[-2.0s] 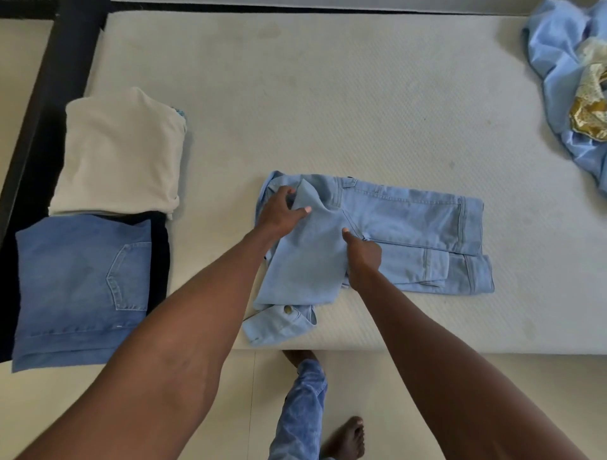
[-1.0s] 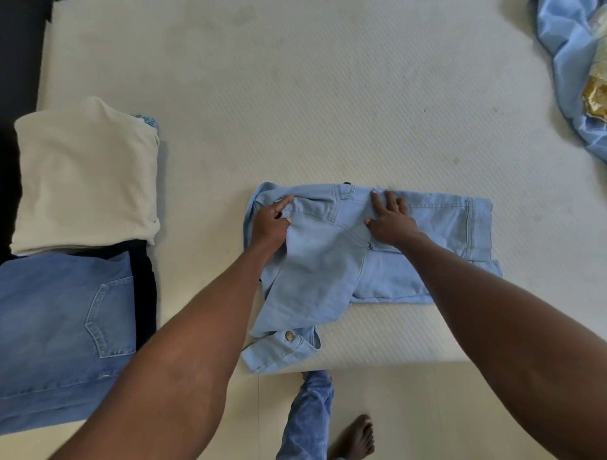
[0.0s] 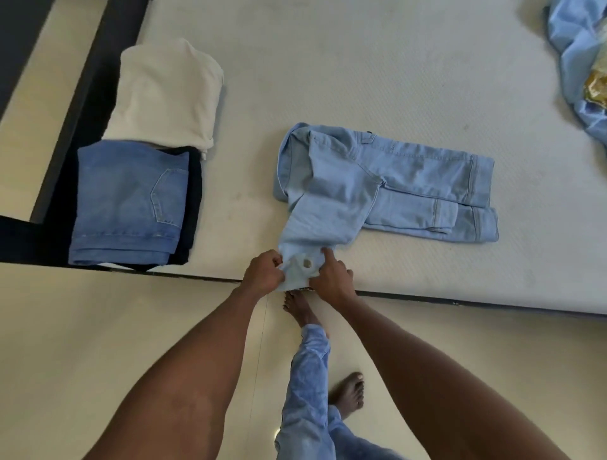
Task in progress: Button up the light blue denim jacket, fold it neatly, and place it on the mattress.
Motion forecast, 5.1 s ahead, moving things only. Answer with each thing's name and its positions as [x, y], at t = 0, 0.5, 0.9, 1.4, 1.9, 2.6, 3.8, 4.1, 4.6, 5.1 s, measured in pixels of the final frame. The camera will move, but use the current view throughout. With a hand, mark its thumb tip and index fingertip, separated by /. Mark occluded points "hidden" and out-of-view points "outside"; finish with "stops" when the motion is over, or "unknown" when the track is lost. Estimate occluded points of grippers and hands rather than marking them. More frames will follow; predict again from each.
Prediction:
light blue denim jacket: [375, 188] [374, 191] [380, 186] [377, 184] [373, 184] [374, 180] [381, 185] [379, 191] [382, 195] [399, 188]
left hand: [283, 278]/[281, 268] [290, 247]/[300, 228] [337, 199]/[334, 172] [320, 140]/[312, 141] [300, 128]/[289, 116] [296, 123]/[291, 136] [318, 223]/[310, 245] [321, 252]/[314, 253] [313, 260]/[312, 263] [321, 194]/[328, 197]
right hand: [314, 280]/[319, 254] [355, 277]/[350, 277] [348, 231]/[355, 203] [372, 159]/[363, 158] [356, 142]/[359, 132] [314, 162]/[306, 141] [359, 240]/[366, 248] [351, 265]/[354, 263] [357, 271]/[354, 272] [347, 265]/[363, 191]

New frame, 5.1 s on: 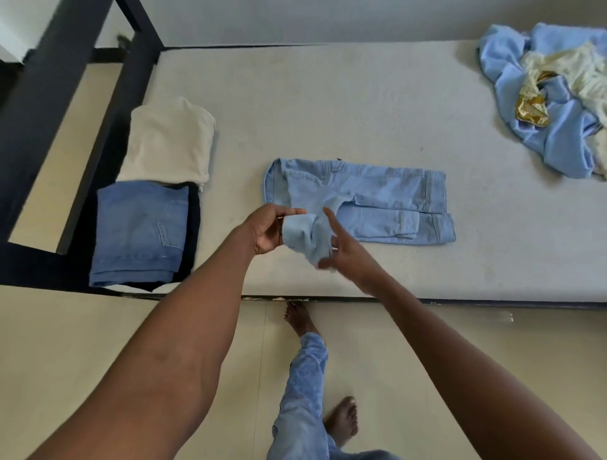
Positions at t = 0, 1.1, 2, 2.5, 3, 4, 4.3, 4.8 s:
light blue denim jacket: [353, 202] [348, 188] [354, 181] [364, 158] [358, 180] [354, 178] stops
left hand: [294, 212]/[301, 214] [321, 182]/[310, 201] [322, 190]/[329, 177] unknown
right hand: [314, 266]/[324, 207] [358, 138]/[359, 140] [350, 64]/[347, 69] [354, 136]/[336, 141] [344, 113]/[331, 111] [365, 46]/[354, 53] [377, 46]/[370, 49] [378, 46]/[370, 44]

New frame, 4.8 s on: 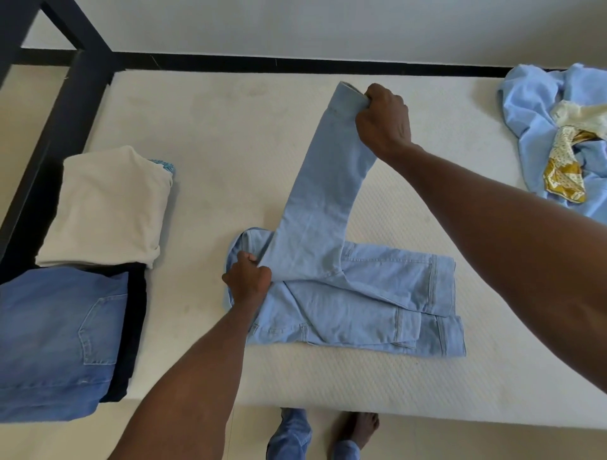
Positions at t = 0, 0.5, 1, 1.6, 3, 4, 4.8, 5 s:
light blue denim jacket: [340, 280] [338, 282] [340, 291] [343, 292] [340, 289] [336, 288] [333, 285] [313, 290]
left hand: [264, 271]/[257, 263] [295, 270]/[300, 263] [315, 263]/[316, 235] [332, 269]/[352, 258] [298, 249]/[292, 250] [460, 326]/[409, 295] [415, 312]/[411, 280] [361, 318]/[365, 276]
right hand: [380, 115]/[368, 111] [329, 147]/[317, 159] [379, 308]/[373, 305] [409, 339]/[416, 337] [448, 294]/[457, 281] [428, 278]/[430, 248] [423, 260]/[410, 249] [342, 213]/[351, 236]

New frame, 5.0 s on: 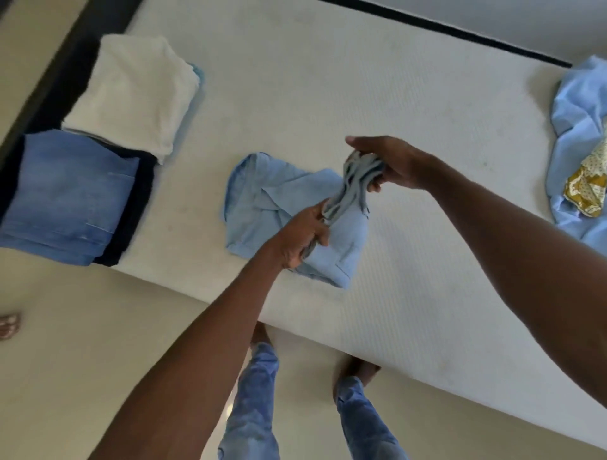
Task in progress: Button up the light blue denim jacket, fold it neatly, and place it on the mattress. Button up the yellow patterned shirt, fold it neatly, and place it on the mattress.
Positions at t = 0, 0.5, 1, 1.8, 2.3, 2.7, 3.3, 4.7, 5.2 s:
light blue denim jacket: [299, 213] [292, 224] [293, 222] [291, 223] [279, 174] [245, 46] [191, 23] stops
left hand: [332, 244]/[349, 211] [233, 198]/[239, 187] [269, 221]/[255, 193] [252, 232]/[245, 237] [234, 170]/[223, 162] outside [101, 16]/[105, 18] outside/[523, 455] outside
right hand: [345, 144]/[348, 172] [243, 137]/[250, 165] [274, 202]/[281, 175] [259, 184]/[275, 163] [284, 124]/[283, 110] outside [201, 51]/[201, 45] outside outside

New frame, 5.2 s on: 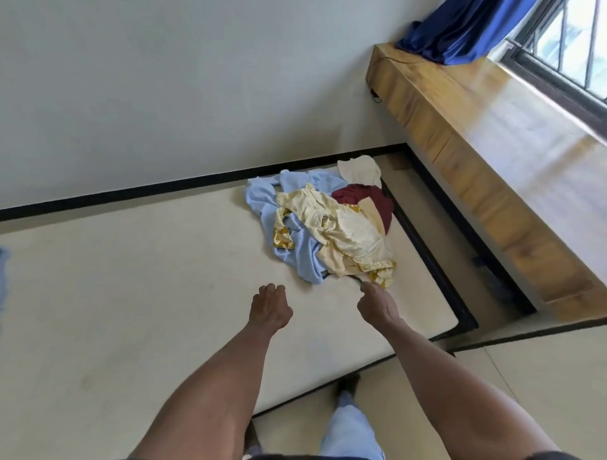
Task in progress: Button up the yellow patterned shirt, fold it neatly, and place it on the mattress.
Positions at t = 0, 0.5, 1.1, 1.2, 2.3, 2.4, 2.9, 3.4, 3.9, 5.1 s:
yellow patterned shirt: [337, 228] [337, 228] [337, 228] [339, 222] [338, 225] [340, 219] [335, 202] [305, 245] [280, 253] [254, 314]
left hand: [279, 303]/[279, 293] [342, 250]/[335, 246] [334, 254]/[329, 251] [334, 255]/[331, 253] [340, 266]/[336, 263] [342, 264]/[341, 265] [351, 226]/[345, 222] [227, 135]/[249, 154] outside/[118, 56] [99, 267]/[120, 208]
right hand: [371, 300]/[365, 296] [388, 255]/[381, 253] [363, 266]/[359, 258] [370, 257]/[361, 256] [367, 265]/[363, 264] [375, 256]/[371, 259] [371, 165]/[367, 159] [379, 112]/[388, 138] [373, 218]/[370, 207] outside/[66, 223]

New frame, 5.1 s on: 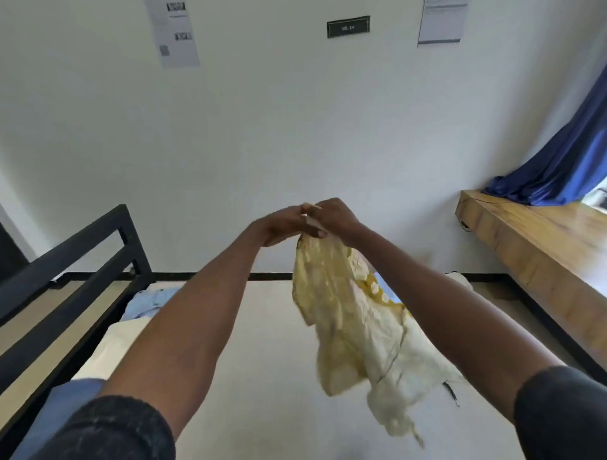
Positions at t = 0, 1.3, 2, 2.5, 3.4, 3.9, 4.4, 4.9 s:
yellow patterned shirt: [356, 327] [323, 293] [315, 270] [307, 269] [321, 298] [295, 282] [317, 296] [325, 317]
left hand: [322, 238]/[328, 225] [307, 239]/[289, 239] [288, 200]/[305, 206] [270, 233]/[278, 237] [297, 197]/[316, 212] [297, 198]/[314, 213] [281, 218]/[272, 234] [304, 248]/[301, 252]
right hand: [305, 203]/[316, 223] [281, 202]/[282, 206] [337, 273]/[332, 285] [345, 200]/[347, 204] [315, 210]/[325, 218] [331, 235]/[326, 229] [330, 204]/[325, 208] [325, 217]/[326, 221]

